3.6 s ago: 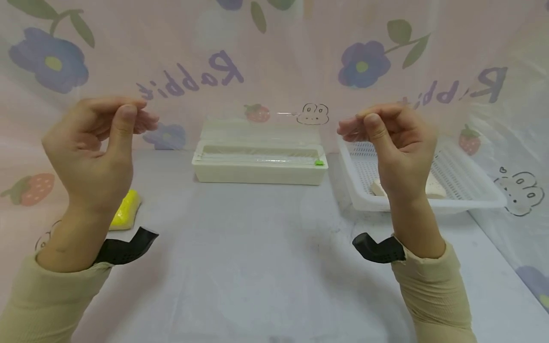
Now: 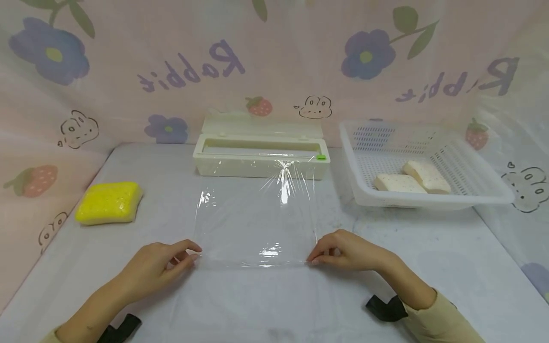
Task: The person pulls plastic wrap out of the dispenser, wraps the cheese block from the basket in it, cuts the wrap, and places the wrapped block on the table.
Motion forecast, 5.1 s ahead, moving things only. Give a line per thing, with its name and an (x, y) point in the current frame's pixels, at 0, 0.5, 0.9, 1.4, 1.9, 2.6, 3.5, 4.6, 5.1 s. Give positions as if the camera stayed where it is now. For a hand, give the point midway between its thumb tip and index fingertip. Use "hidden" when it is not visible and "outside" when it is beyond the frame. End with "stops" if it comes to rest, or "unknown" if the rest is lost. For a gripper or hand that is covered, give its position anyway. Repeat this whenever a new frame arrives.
white speckled cheese block: (401, 185) (401, 185) (401, 185) (401, 185) (401, 185) (399, 183) (397, 179) (357, 158) (320, 175)
left hand: (198, 260) (196, 269) (200, 249) (197, 251) (199, 253) stops
right hand: (316, 266) (318, 257) (324, 242) (365, 190) (396, 168) (403, 179) (406, 177) (368, 156) (331, 175)

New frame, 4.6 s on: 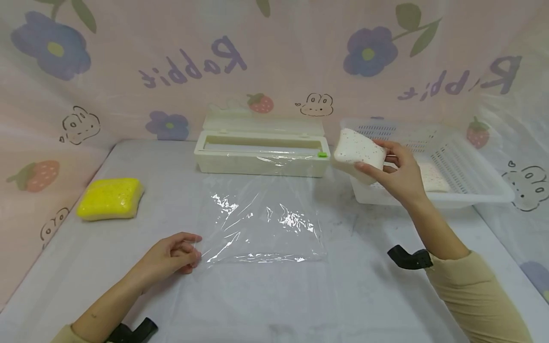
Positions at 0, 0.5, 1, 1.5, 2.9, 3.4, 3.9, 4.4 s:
clear plastic wrap sheet: (261, 216) (261, 216) (261, 216) (261, 216) (261, 216) (258, 214) (258, 207) (259, 204)
white speckled cheese block: (359, 155) (322, 172) (289, 192) (268, 209) (263, 216) stops
left hand: (200, 250) (201, 251) (202, 253) (204, 253) (204, 274) (201, 261) (194, 238) (201, 218)
right hand: (370, 154) (332, 173) (298, 194) (276, 208) (313, 260) (318, 251) (321, 236) (317, 223)

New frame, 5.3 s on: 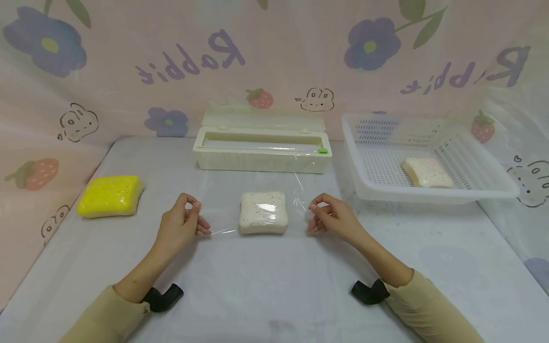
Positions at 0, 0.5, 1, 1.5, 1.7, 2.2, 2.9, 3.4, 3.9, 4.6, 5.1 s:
clear plastic wrap sheet: (258, 203) (259, 205) (258, 205) (258, 205) (258, 205) (258, 204) (260, 202) (260, 193) (261, 185) (262, 176) (261, 173)
white speckled cheese block: (263, 212) (263, 212) (263, 212) (263, 212) (263, 212) (262, 213) (263, 212) (263, 201) (262, 187) (262, 178) (263, 174)
left hand: (201, 208) (205, 217) (201, 215) (214, 213) (235, 221) (251, 228) (249, 223) (250, 202) (248, 183) (247, 166) (245, 161)
right hand: (312, 210) (310, 219) (310, 214) (314, 206) (295, 219) (281, 226) (280, 222) (279, 200) (280, 181) (283, 164) (285, 166)

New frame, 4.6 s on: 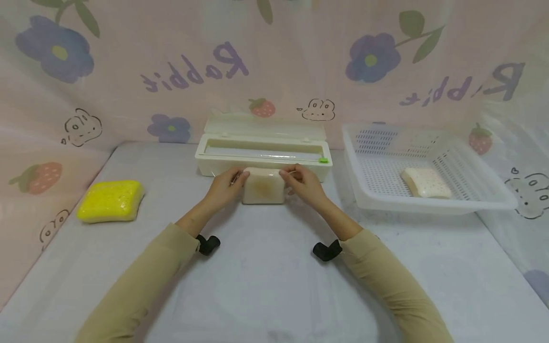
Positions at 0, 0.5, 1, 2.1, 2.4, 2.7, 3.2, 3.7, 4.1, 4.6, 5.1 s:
clear plastic wrap sheet: (263, 184) (263, 181) (265, 182) (264, 181) (276, 181) stops
left hand: (248, 173) (247, 168) (235, 188) (205, 174) (201, 162) (216, 151) (247, 147) (278, 145) (286, 143) (305, 143) (322, 152)
right hand: (284, 172) (286, 174) (303, 179) (314, 179) (326, 173) (328, 162) (322, 160) (320, 167) (322, 165) (319, 165) (325, 158)

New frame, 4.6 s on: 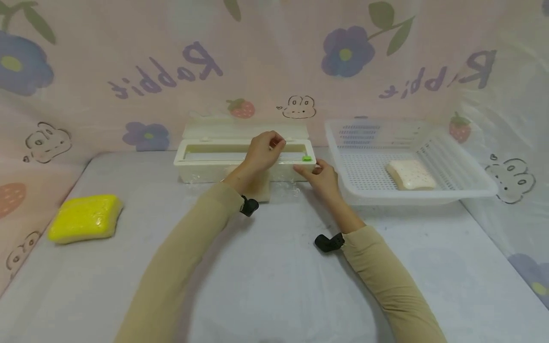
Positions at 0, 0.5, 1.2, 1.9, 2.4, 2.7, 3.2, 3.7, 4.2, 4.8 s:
green cutter slider: (306, 158) (306, 158) (308, 159) (298, 159) (289, 159) (288, 159) (288, 159) (286, 160) (284, 160) (245, 160)
left hand: (287, 142) (305, 150) (309, 158) (299, 157) (291, 158) (291, 158) (288, 158) (287, 159) (283, 158) (241, 158)

